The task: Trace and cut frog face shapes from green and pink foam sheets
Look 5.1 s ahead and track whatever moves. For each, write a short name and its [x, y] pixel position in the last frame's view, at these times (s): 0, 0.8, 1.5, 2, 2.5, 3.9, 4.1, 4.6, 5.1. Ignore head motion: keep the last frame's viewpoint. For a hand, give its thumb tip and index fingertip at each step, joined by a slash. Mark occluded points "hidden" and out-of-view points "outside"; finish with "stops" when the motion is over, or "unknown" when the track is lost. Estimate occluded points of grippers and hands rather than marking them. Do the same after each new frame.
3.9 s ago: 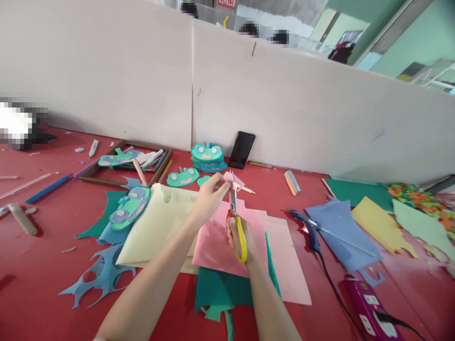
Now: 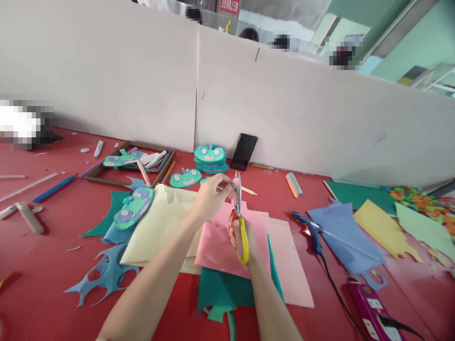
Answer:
small pink foam piece: [234, 189] [233, 188] [234, 187] [232, 184] [231, 183] [228, 180] [229, 183] stops

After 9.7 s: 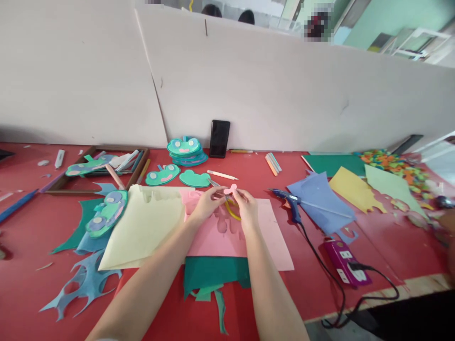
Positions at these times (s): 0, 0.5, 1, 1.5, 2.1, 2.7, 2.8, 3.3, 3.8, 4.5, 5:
scissors with yellow and red handles: [229, 201] [229, 201] [229, 201] [229, 201] [229, 201] [227, 197] [227, 197] [227, 196] [234, 189] [244, 191] [243, 193]
small pink foam piece: [230, 189] [228, 191] [225, 189] [221, 188] [219, 187] [217, 187] [216, 187] [216, 185] [205, 181] [225, 189] [226, 186]
left hand: [228, 197]/[228, 190] [226, 192]/[226, 191] [225, 191]/[225, 190] [223, 191]/[222, 193] [221, 190]/[219, 193] [220, 189]/[218, 192] [220, 189]/[218, 192] [219, 189]/[218, 191] [210, 183]/[209, 187] [226, 197]/[224, 198] [224, 190]/[225, 194]
right hand: [234, 190]/[232, 190] [234, 190]/[231, 189] [231, 190]/[229, 188] [231, 189]/[228, 189] [232, 189]/[227, 191] [231, 195]/[229, 196] [231, 198]/[230, 197] [232, 200]/[236, 196] [240, 196]/[242, 192] [232, 190]/[237, 193] [233, 191]/[240, 194]

